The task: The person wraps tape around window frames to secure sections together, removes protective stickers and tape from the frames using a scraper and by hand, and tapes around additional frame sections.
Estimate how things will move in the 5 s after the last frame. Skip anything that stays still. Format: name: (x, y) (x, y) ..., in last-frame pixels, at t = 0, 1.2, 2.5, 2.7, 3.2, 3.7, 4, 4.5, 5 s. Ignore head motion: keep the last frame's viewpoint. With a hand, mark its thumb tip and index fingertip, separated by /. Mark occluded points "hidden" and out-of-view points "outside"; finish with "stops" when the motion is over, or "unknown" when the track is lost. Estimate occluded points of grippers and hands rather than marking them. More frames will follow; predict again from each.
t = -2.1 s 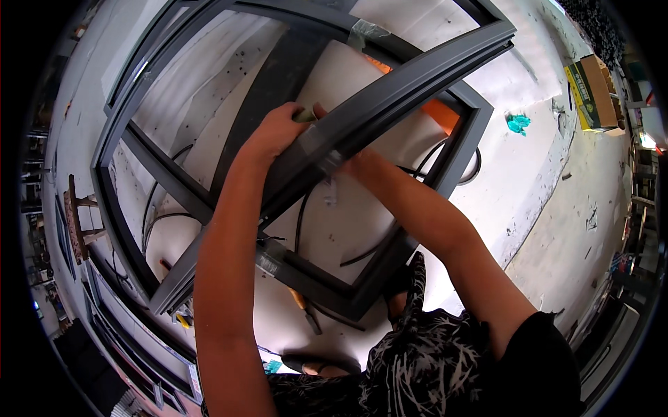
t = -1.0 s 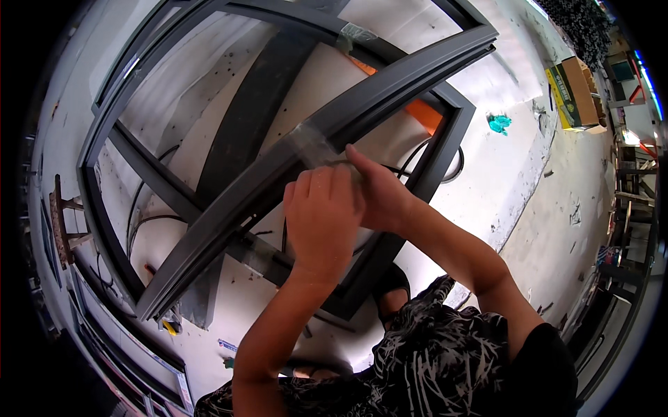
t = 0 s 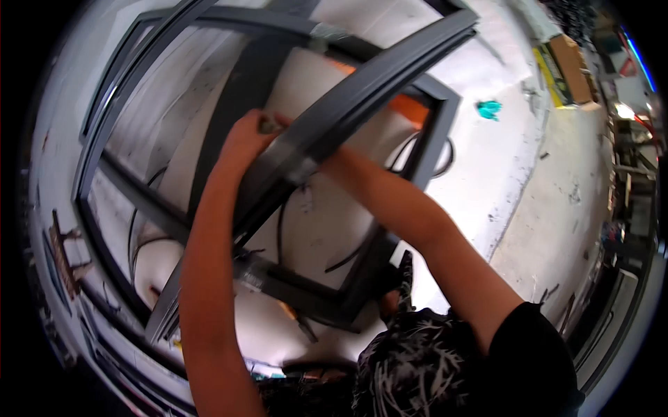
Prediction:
dark gray window frame: (235, 94) (235, 94) (235, 94) (235, 94) (235, 94) (235, 94) (228, 105) (246, 105) (265, 92)
small roll of clear tape: (268, 125) (335, 193) (357, 360) (348, 240) (318, 171) (315, 165) (353, 64) (409, 92) (273, 208)
left hand: (269, 133)/(263, 118) (315, 200)/(303, 194) (307, 197)/(313, 205) (299, 198)/(306, 208) (287, 212)/(296, 221) (272, 227)/(283, 227) (233, 250)/(230, 245) (250, 235)/(210, 225) (163, 220)/(138, 221)
right hand: (280, 119)/(269, 121) (344, 177)/(329, 183) (351, 351)/(338, 340) (334, 241)/(308, 224) (334, 179)/(307, 164) (343, 188)/(322, 178) (345, 65)/(339, 48) (392, 111)/(405, 93) (269, 241)/(280, 202)

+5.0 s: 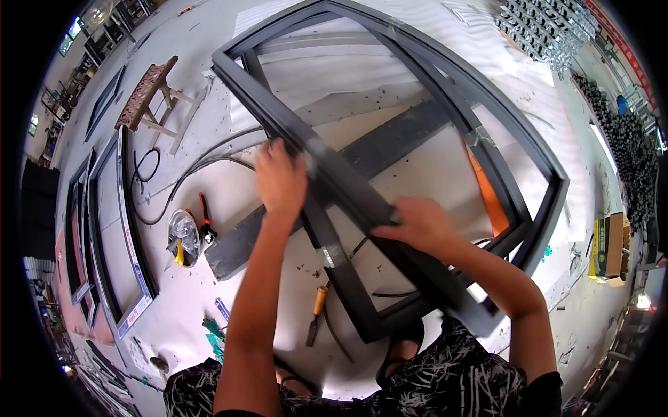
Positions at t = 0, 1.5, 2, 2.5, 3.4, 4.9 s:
dark gray window frame: (402, 141) (388, 150) (379, 146) (390, 178) (274, 137) (274, 137)
small roll of clear tape: (397, 217) (408, 300) (447, 295) (450, 297) (376, 274) (325, 249)
left hand: (300, 157)/(279, 138) (307, 172)/(283, 183) (331, 185)/(305, 194) (328, 186)/(302, 195) (391, 406)/(405, 372) (235, 406)/(247, 402)
right hand: (378, 235)/(401, 217) (399, 304)/(411, 298) (435, 294)/(444, 292) (438, 294)/(447, 292) (374, 269)/(375, 260) (325, 251)/(318, 245)

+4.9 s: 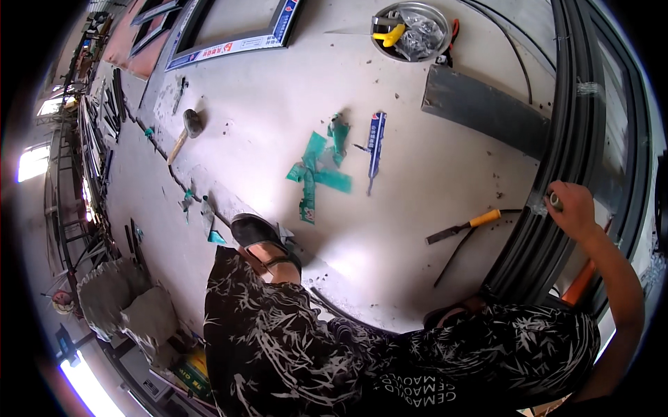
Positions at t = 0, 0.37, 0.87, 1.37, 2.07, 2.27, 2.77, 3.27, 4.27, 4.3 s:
small roll of clear tape: (555, 201) (553, 202) hidden hidden (407, 176) (398, 207) (347, 173) (274, 114) (323, 130) (329, 127)
window frame with blue and white protective film: (235, 16) (235, 16) (235, 16) (235, 16) outside outside (209, 33) (233, 62) (243, 63) (246, 61)
small dark metal offcut: hidden (269, 146) (267, 137) (99, 221) hidden hidden hidden hidden hidden hidden
left hand: (244, 228)/(261, 230) (251, 167)/(252, 167) (282, 149)/(272, 135) (115, 210)/(102, 211) (299, 39)/(275, 20) (301, 33)/(282, 27) (218, 104)/(206, 120) (232, 221)/(225, 230) (301, 88)/(291, 84) (301, 86)/(292, 83)
right hand: (550, 200)/(556, 194) (549, 202)/(555, 195) (565, 201)/(566, 186) (521, 123)/(517, 100) (410, 185)/(412, 173) (400, 211)/(404, 201) (351, 179)/(357, 170) (268, 112)/(278, 113) (310, 135)/(323, 135) (316, 132)/(329, 132)

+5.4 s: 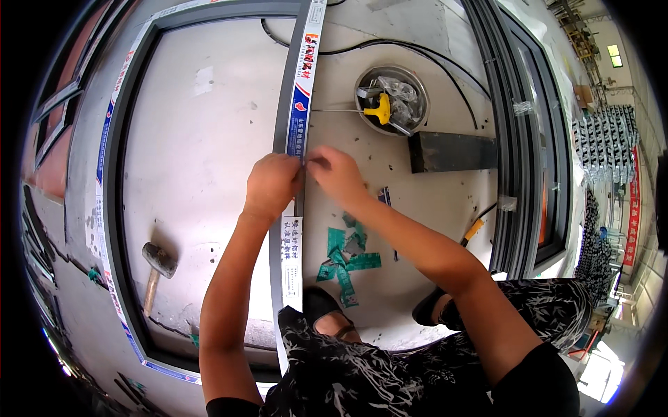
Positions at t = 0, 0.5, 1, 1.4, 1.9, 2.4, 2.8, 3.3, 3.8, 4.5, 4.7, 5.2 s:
window frame with blue and white protective film: (198, 177) (198, 191) stops
chisel with yellow-orange handle: (469, 236) (469, 236) (469, 236) (469, 236) (469, 236) (469, 236) (469, 236) (469, 236) (469, 236) (460, 245) (462, 218) (344, 149)
strip of blue and white protective film: (295, 172) (293, 181) (293, 172) (293, 174) (297, 173) (294, 183) (296, 189) (296, 193) (292, 180) (293, 167) (292, 163) (296, 158)
left hand: (295, 171)/(290, 175) (289, 166)/(287, 180) (281, 165)/(283, 178) (279, 182)/(276, 172) (278, 221)/(269, 202) (292, 213)/(284, 201) (294, 213)/(293, 220) (274, 172)/(287, 181) (284, 169)/(289, 173) (286, 159)/(290, 164) (292, 160)/(295, 165) (296, 162)/(301, 168)
right hand: (312, 162)/(310, 160) (301, 173)/(302, 167) (295, 173)/(297, 164) (297, 175)/(304, 162) (290, 182)/(297, 177) (290, 183)/(293, 178) (315, 155)/(316, 154) (307, 156)/(315, 144) (328, 171)/(328, 160) (464, 238)/(465, 237) (474, 220)/(475, 217) (372, 156)/(364, 143)

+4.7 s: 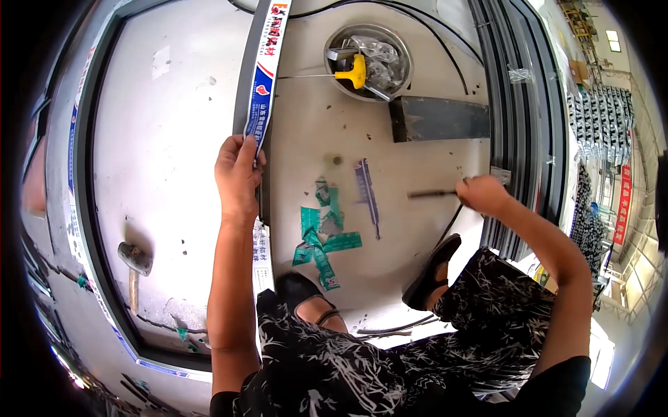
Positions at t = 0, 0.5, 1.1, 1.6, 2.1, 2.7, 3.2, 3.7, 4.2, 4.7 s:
chisel with yellow-orange handle: (451, 193) (287, 128) (288, 147) (256, 17) (205, 123) (316, 292) (280, 276) (248, 286) (330, 267) (362, 232)
strip of blue and white protective film: (252, 141) (246, 139) (245, 139) (251, 214) (202, 278) (243, 265) (265, 274) (267, 291) (269, 266) (177, 236)
left hand: (251, 137)/(255, 143) (256, 139)/(263, 146) (252, 144)/(255, 152) (244, 210)/(252, 216) (203, 275)/(208, 269) (258, 255)/(250, 263) (277, 272)/(272, 275) (277, 282)/(272, 286) (298, 259)/(294, 262) (183, 238)/(168, 227)
right hand: (465, 195)/(466, 191) (342, 127)/(332, 112) (306, 153)/(306, 136) (241, 44)/(256, 32) (236, 129)/(245, 115) (336, 291)/(343, 287) (296, 277)/(302, 275) (288, 265)/(293, 253) (367, 250)/(370, 237) (370, 188)/(365, 172)

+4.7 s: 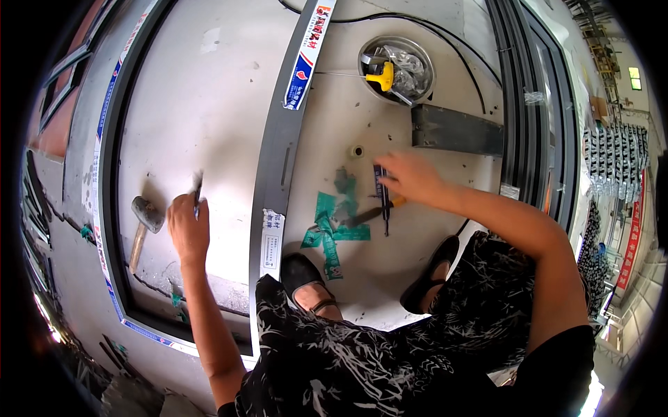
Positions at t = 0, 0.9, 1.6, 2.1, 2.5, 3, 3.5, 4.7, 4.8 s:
small roll of clear tape: (357, 152) (291, 216) (285, 217) (282, 221) (280, 220) (278, 216) (307, 249) (295, 237) (296, 236)
strip of blue and white protective film: (197, 194) (182, 226) stops
left hand: (201, 200)/(189, 187) (280, 226)/(280, 211) (269, 231)/(262, 229) (268, 239)/(265, 230) (262, 233)/(258, 225) (268, 236)/(263, 226) (294, 275)/(294, 265) (246, 217)/(255, 222) (246, 212)/(261, 223)
right hand: (385, 184)/(382, 169) (305, 202)/(282, 200) (287, 203)/(270, 215) (283, 217)/(268, 213) (281, 214)/(265, 214) (279, 206)/(266, 212) (302, 228)/(302, 240) (286, 216)/(277, 226) (287, 213)/(279, 225)

